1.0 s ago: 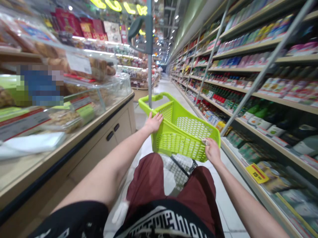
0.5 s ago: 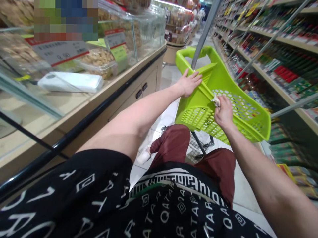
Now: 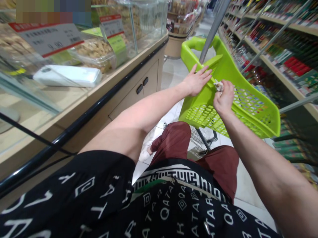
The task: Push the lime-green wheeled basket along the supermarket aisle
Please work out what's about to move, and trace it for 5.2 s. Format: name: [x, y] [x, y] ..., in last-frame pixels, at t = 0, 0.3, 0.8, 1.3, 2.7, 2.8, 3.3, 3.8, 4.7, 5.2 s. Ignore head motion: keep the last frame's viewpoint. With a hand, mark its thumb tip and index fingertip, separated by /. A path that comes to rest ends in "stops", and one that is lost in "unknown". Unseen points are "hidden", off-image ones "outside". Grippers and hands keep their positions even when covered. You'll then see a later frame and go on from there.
lime-green wheeled shopping basket: [225, 98] [223, 95] [225, 99] [225, 100] [223, 100] [223, 101] [232, 104] [225, 103] [231, 100] [231, 100]
crumpled white wipe: [219, 86] [217, 89] [211, 76] [224, 91] [243, 108] [247, 111] [278, 5] [211, 35] [198, 89] [209, 80]
left hand: [198, 90]/[211, 77] [199, 86]/[210, 76] [202, 80]/[211, 71] [210, 87]/[220, 80] [216, 102]/[228, 92] [214, 99]/[226, 88] [200, 70]/[210, 45] [188, 75]/[197, 56] [181, 86]/[191, 69] [180, 95]/[188, 79]
right hand: [217, 92]/[219, 81] [219, 96]/[218, 84] [212, 86]/[212, 72] [226, 100]/[227, 87] [243, 117]/[241, 105] [249, 119]/[246, 109] [272, 31]/outside [208, 58]/[200, 54] [189, 99]/[185, 95] [200, 92]/[194, 86]

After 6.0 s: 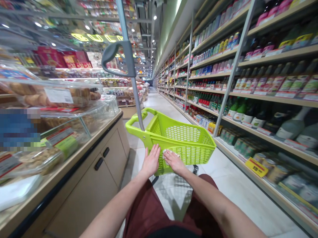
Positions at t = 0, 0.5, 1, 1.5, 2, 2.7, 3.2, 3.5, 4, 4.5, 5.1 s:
crumpled white wipe: [167, 153] [180, 153] [192, 150] [202, 148] [211, 146] [194, 154] [189, 153] [198, 142] [188, 137] [175, 143] [149, 130]
left hand: [156, 161]/[160, 148] [170, 161]/[175, 150] [179, 160]/[184, 149] [192, 160]/[197, 150] [196, 161]/[201, 151] [184, 157]/[187, 145] unknown
right hand: [167, 161]/[162, 158] [181, 161]/[176, 157] [193, 158]/[187, 153] [203, 156]/[198, 150] [213, 154]/[208, 147] [200, 160]/[192, 151] [188, 159]/[189, 148] [198, 152]/[192, 146] [189, 149]/[182, 145] [177, 153]/[172, 151] [150, 143]/[146, 144]

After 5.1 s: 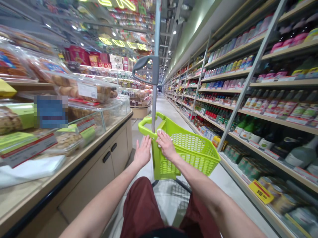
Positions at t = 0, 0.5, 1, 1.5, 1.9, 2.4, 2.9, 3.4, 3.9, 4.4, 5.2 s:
lime-green wheeled shopping basket: [180, 147] [180, 147] [178, 151] [180, 153] [176, 154] [179, 152] [181, 151] [176, 148] [170, 147] [170, 148] [172, 150]
crumpled white wipe: [160, 133] [150, 131] [155, 129] [167, 131] [152, 97] [159, 136] [175, 141] [183, 142] [190, 140] [186, 138] [175, 131]
left hand: [147, 153]/[151, 140] [134, 150]/[137, 136] [138, 145]/[141, 131] [144, 142]/[148, 130] [146, 143]/[149, 132] [144, 139]/[146, 129] [158, 142]/[158, 137] [174, 147]/[175, 137] [181, 144]/[177, 135] [173, 141]/[168, 131] [166, 137]/[168, 129]
right hand: [160, 146]/[156, 145] [150, 144]/[146, 145] [156, 140]/[150, 135] [172, 137]/[165, 130] [152, 106]/[145, 102] [161, 144]/[156, 136] [179, 147]/[175, 137] [184, 147]/[181, 138] [191, 144]/[185, 137] [188, 143]/[182, 134] [179, 140]/[174, 129]

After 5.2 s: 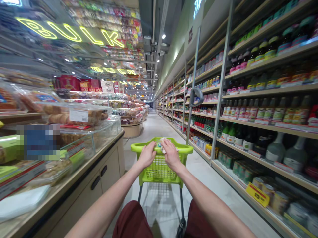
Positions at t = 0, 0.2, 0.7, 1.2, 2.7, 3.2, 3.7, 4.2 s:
crumpled white wipe: [162, 143] [163, 147] [175, 148] [170, 149] [168, 147] [173, 148] [172, 146] [154, 146]
left hand: [155, 151]/[157, 143] [160, 142]/[160, 136] [172, 149]/[171, 146] [165, 152]/[169, 146] [165, 152]/[169, 147] [169, 152]/[173, 147] [168, 150]/[173, 146] [150, 149]/[154, 145]
right hand: [167, 151]/[161, 142] [166, 149]/[165, 137] [178, 152]/[179, 142] [175, 151]/[175, 142] [179, 155]/[177, 146] [177, 151]/[176, 142] [178, 152]/[176, 145] [182, 152]/[178, 146]

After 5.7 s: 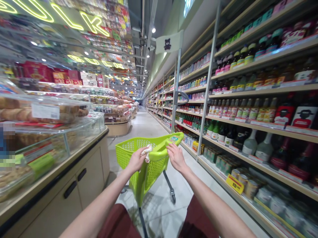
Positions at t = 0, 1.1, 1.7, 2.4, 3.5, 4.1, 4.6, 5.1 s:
lime-green wheeled shopping basket: [147, 161] [149, 166] [150, 167] [150, 168] [160, 167] [158, 166] [157, 166] [155, 165]
crumpled white wipe: [148, 152] [151, 158] [153, 160] [155, 159] [123, 164] [129, 165] [150, 159] [180, 145]
left hand: [146, 154]/[149, 148] [150, 162]/[155, 154] [151, 163]/[155, 156] [151, 164]/[156, 155] [126, 166]/[130, 162] [130, 166]/[131, 160] [150, 162]/[151, 156] [143, 168]/[141, 159]
right hand: [168, 150]/[165, 147] [170, 161]/[170, 156] [174, 161]/[171, 155] [170, 162]/[167, 158] [159, 167]/[156, 162] [160, 170]/[157, 162] [152, 168]/[152, 158] [181, 154]/[179, 144]

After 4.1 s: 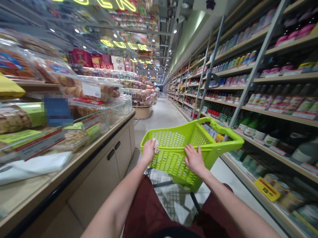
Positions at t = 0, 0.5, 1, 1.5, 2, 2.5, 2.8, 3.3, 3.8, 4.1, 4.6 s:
lime-green wheeled shopping basket: [185, 152] [184, 152] [180, 151] [180, 148] [179, 148] [179, 149] [179, 150] [181, 150] stops
crumpled white wipe: [156, 145] [177, 144] [214, 135] [192, 140] [198, 154] [205, 149] [190, 146] [173, 156] [166, 162] [159, 153] [151, 162]
left hand: [156, 147]/[158, 141] [177, 147]/[178, 141] [169, 152]/[167, 142] [167, 157]/[168, 145] [177, 158]/[177, 145] [170, 158]/[170, 145] [167, 162]/[170, 148] [159, 168]/[163, 155] [150, 170]/[153, 157] [152, 166]/[152, 156] [150, 156]/[154, 156]
right hand: [187, 157]/[184, 149] [179, 153]/[179, 144] [214, 145]/[212, 135] [197, 148]/[191, 141] [203, 165]/[196, 158] [204, 160]/[198, 154] [192, 157]/[186, 150] [174, 164]/[168, 160] [164, 168]/[159, 165] [158, 160]/[153, 156] [151, 169]/[150, 157]

